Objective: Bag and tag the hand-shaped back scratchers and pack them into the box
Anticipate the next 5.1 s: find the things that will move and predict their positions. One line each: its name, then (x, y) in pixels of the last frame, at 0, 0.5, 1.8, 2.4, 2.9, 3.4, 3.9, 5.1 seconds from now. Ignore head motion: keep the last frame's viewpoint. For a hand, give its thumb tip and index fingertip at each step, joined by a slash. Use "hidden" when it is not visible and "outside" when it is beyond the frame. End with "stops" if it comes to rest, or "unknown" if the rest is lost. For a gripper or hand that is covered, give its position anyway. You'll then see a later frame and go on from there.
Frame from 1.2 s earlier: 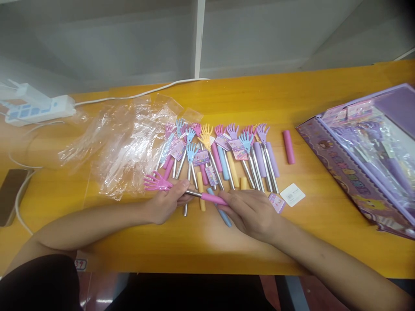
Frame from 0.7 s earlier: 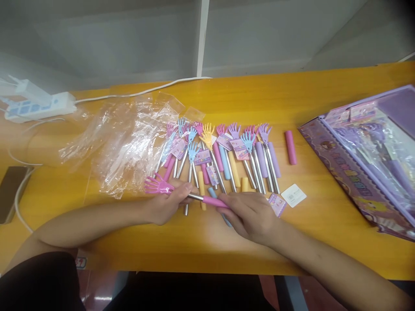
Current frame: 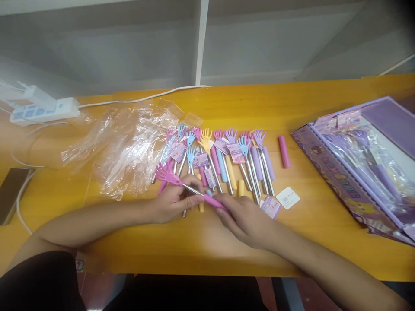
pink hand-shaped back scratcher: (192, 189) (189, 188) (222, 178) (230, 172) (211, 178) (215, 178) (243, 167) (215, 182)
clear plastic bag: hidden hidden (155, 159) (175, 181) (200, 208) (205, 204) (221, 172) (167, 148)
left hand: (204, 198)/(202, 195) (193, 185)/(188, 199) (145, 185)/(147, 179) unknown
right hand: (217, 209)/(214, 209) (221, 206)/(223, 213) (224, 211)/(236, 219) (230, 197)/(233, 207) (211, 208)/(212, 200) (213, 201)/(215, 203) (228, 195)/(228, 194) (229, 194)/(218, 198)

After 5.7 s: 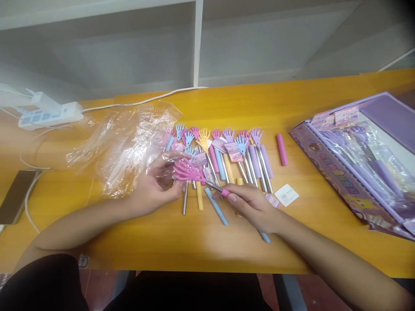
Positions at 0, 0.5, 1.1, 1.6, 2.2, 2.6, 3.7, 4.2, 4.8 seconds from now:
pink hand-shaped back scratcher: (214, 186) (215, 186) (207, 190) (194, 184) (185, 177) (180, 175) (175, 169) (183, 177) (184, 181)
clear plastic bag: (167, 164) (164, 169) (160, 171) (150, 168) (156, 161) (164, 163) (158, 157) (172, 167) (177, 173)
left hand: (187, 183)/(188, 163) (192, 190)/(194, 171) (196, 194)/(199, 188) (191, 184)/(190, 177) (185, 177)/(185, 165) (194, 192)/(198, 182) (199, 195)/(197, 182) (203, 206)/(202, 197) (200, 226)/(203, 220)
right hand: (226, 195)/(213, 200) (227, 193)/(223, 200) (218, 203)/(227, 215) (219, 204)/(215, 194) (230, 205)/(216, 205) (227, 208)/(210, 202) (226, 207)/(209, 204) (228, 218)/(211, 213) (216, 213)/(207, 211)

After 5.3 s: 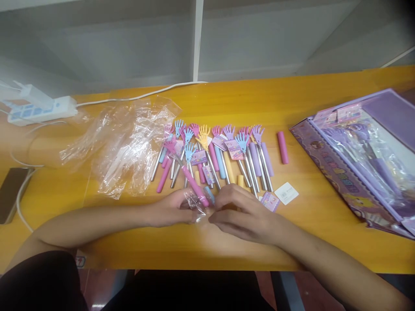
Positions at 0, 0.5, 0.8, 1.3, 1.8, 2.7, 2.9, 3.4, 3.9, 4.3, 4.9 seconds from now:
pink hand-shaped back scratcher: (185, 172) (187, 171) (188, 169) (190, 169) (192, 168) (189, 172) (188, 170) (196, 172) (198, 179) (202, 176) (196, 193)
clear plastic bag: (180, 165) (183, 162) (184, 160) (186, 160) (187, 160) (183, 155) (183, 156) (192, 154) (193, 158) (199, 158) (195, 181)
left hand: (205, 221)/(206, 209) (206, 199)/(204, 201) (208, 202)/(204, 204) (207, 200)/(208, 206) (207, 199)/(209, 204) (211, 224)/(218, 205) (212, 220)/(218, 200) (209, 217)/(210, 211) (208, 224)/(209, 229) (207, 227)/(210, 232) (197, 190)/(195, 187)
right hand: (217, 224)/(209, 221) (217, 230)/(207, 230) (209, 214)/(205, 211) (208, 210)/(207, 205) (206, 211)/(205, 202) (203, 213)/(205, 191) (204, 210)/(206, 189) (206, 213)/(220, 220) (206, 223)/(214, 227) (209, 227)/(207, 235) (206, 248)/(208, 244)

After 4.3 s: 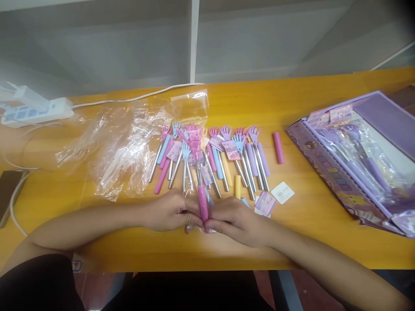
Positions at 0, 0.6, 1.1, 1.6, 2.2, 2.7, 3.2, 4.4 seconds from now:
pink hand-shaped back scratcher: (199, 177) (194, 194) (196, 205) (187, 206) (188, 222) (190, 228) (190, 229) (188, 241)
clear plastic bag: (196, 159) (193, 182) (196, 196) (187, 201) (188, 216) (190, 221) (190, 222) (190, 232)
purple printed tag card: (207, 175) (207, 175) (207, 175) (207, 175) (207, 175) (207, 175) (207, 175) (210, 190)
left hand: (205, 228)/(208, 233) (194, 191)/(193, 188) (199, 197)/(196, 194) (177, 167)/(186, 160) (188, 175)/(191, 155) (188, 182)/(200, 168) (189, 180)/(201, 169) (197, 199)/(209, 185)
right hand: (206, 227)/(205, 236) (204, 249)/(206, 245) (223, 185)/(215, 184) (227, 178)/(214, 172) (212, 187)/(202, 174) (214, 185)/(203, 172) (215, 187)/(204, 173) (216, 193)/(213, 194)

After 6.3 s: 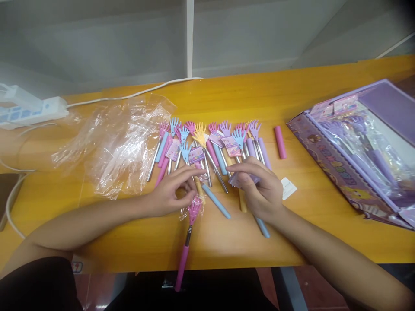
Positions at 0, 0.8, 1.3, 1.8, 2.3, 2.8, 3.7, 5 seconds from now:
pink hand-shaped back scratcher: (188, 238) (189, 241) (189, 236) (190, 235) (190, 235) (188, 234) (191, 234) (198, 233)
clear plastic bag: (189, 230) (190, 233) (190, 229) (191, 227) (191, 227) (189, 227) (192, 226) (199, 225)
purple printed tag card: (236, 180) (216, 176) (217, 172) (207, 174) (201, 181) (201, 184) (202, 186) (209, 182)
left hand: (194, 193)/(209, 174) (195, 197)/(210, 173) (192, 193)/(209, 172) (187, 190)/(204, 168) (188, 193)/(207, 169) (185, 194)/(205, 168) (189, 200)/(211, 172) (194, 194)/(211, 181)
right hand: (238, 175)/(226, 170) (226, 178)/(220, 173) (219, 178)/(225, 170) (218, 178)/(214, 170) (216, 186)/(205, 176) (219, 182)/(213, 172) (217, 186)/(205, 179) (220, 181)/(214, 179)

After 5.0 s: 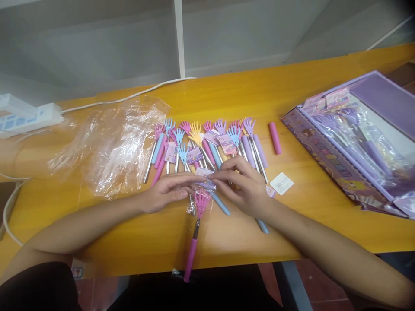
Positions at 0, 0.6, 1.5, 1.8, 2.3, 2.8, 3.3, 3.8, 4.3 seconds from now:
pink hand-shaped back scratcher: (196, 232) (195, 238) (192, 238) (191, 239) (191, 238) (190, 236) (191, 234) (191, 236) (187, 244)
clear plastic bag: (196, 225) (195, 229) (193, 230) (193, 230) (192, 230) (191, 228) (192, 226) (193, 229) (188, 237)
purple printed tag card: (205, 181) (202, 187) (203, 190) (204, 191) (204, 194) (203, 188) (203, 185) (204, 189) (197, 195)
left hand: (190, 194)/(207, 180) (194, 198)/(193, 183) (195, 200)/(204, 184) (194, 200)/(204, 184) (194, 201)/(203, 187) (193, 195)/(200, 185) (193, 193)/(200, 180) (193, 196)/(200, 185) (193, 188)/(200, 191)
right hand: (216, 180)/(209, 177) (213, 188)/(206, 184) (211, 199)/(204, 189) (213, 204)/(204, 190) (215, 204)/(206, 193) (216, 201)/(207, 198) (217, 183)/(225, 185) (208, 192)/(223, 203) (202, 203)/(219, 210)

